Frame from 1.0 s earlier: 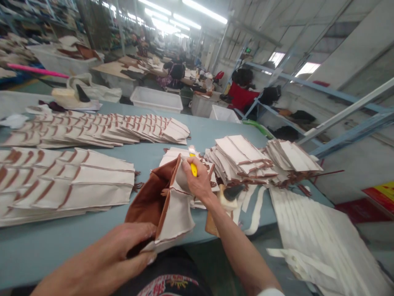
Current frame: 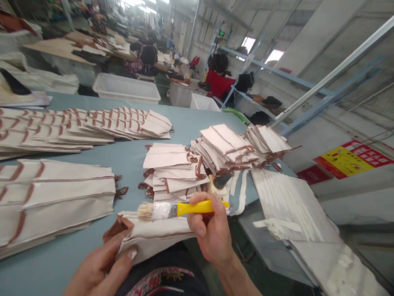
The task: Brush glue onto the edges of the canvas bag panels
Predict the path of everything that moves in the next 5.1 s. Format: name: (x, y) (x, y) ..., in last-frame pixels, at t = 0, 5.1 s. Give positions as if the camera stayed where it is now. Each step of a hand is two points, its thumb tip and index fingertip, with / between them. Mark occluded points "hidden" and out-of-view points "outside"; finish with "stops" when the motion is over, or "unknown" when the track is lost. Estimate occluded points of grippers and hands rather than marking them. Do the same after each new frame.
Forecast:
yellow-handled glue brush: (183, 209) (221, 196)
right hand: (215, 193)/(189, 206) (236, 189)/(225, 195)

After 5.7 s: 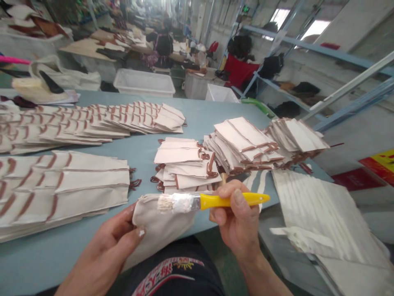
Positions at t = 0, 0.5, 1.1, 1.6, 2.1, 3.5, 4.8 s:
yellow-handled glue brush: (211, 201) (192, 213) (192, 211) (191, 218) (204, 203) (195, 210) (205, 224)
cream canvas bag with brown lining: (161, 226) (167, 227) (166, 229) (168, 234) (171, 226) hidden (164, 227)
left hand: (149, 221)/(155, 211) (157, 230)/(158, 204) (159, 235)/(160, 206) (162, 237)/(161, 211) (162, 233)/(163, 209) unknown
right hand: (236, 189)/(219, 199) (202, 211)/(191, 213) (195, 216)/(187, 216) (199, 215)/(188, 216) (204, 208)/(193, 206) (198, 203)/(191, 210) (202, 240)/(192, 234)

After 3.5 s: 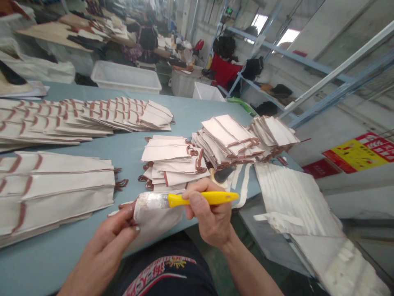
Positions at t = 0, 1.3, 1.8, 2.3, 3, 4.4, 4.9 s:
yellow-handled glue brush: (185, 200) (194, 210) (203, 201) (183, 214) (189, 207) (184, 183) (185, 178)
cream canvas bag with brown lining: hidden (155, 222) (136, 218) (137, 212) (141, 212) (149, 213) (149, 214)
right hand: (187, 192)/(180, 201) (191, 224)/(182, 221) (221, 185)/(208, 198) (186, 187)/(188, 209) (184, 184)/(192, 206) (166, 169)/(188, 185) (180, 149)/(186, 174)

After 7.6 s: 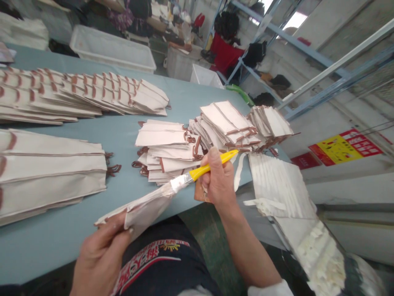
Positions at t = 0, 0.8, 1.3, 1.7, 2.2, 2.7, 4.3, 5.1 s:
yellow-handled glue brush: (198, 172) (190, 191) (167, 210) (159, 224) (181, 182) (186, 178) (174, 147) (172, 162)
cream canvas bag with brown lining: (145, 210) (144, 216) (145, 215) (146, 214) (147, 212) (156, 205) hidden (155, 209)
left hand: (134, 227)/(136, 223) (135, 230)/(128, 208) unknown
right hand: (208, 143)/(201, 168) (204, 172)/(193, 188) (161, 204)/(162, 214) (158, 224)/(156, 227) (175, 187)/(165, 177) (190, 188)/(174, 180) (190, 138)/(172, 156) (180, 163)/(167, 173)

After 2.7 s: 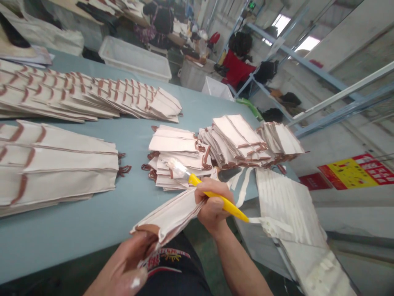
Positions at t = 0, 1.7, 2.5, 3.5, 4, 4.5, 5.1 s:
yellow-handled glue brush: (205, 189) (204, 159) (200, 173) (219, 190) (211, 209) (199, 221) (198, 208)
cream canvas bag with brown lining: (172, 212) hidden (171, 216) (142, 195) (141, 203) stops
right hand: (210, 199)/(192, 189) (222, 153)/(199, 167) (209, 176)/(193, 183) (231, 173)/(213, 190) (214, 196)/(200, 215) (211, 195)/(199, 218) (207, 182)/(199, 204)

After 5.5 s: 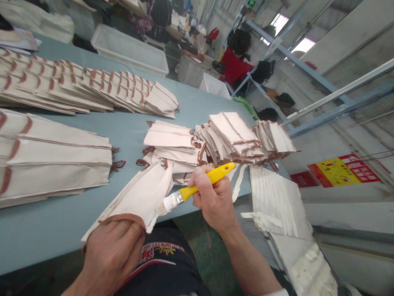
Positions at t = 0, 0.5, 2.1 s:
cream canvas bag with brown lining: (137, 199) (152, 213) (162, 212)
left hand: (134, 227)/(142, 239) (130, 214)/(142, 210) (142, 206)/(142, 226)
right hand: (190, 165)/(190, 191) (204, 182)/(191, 198) unknown

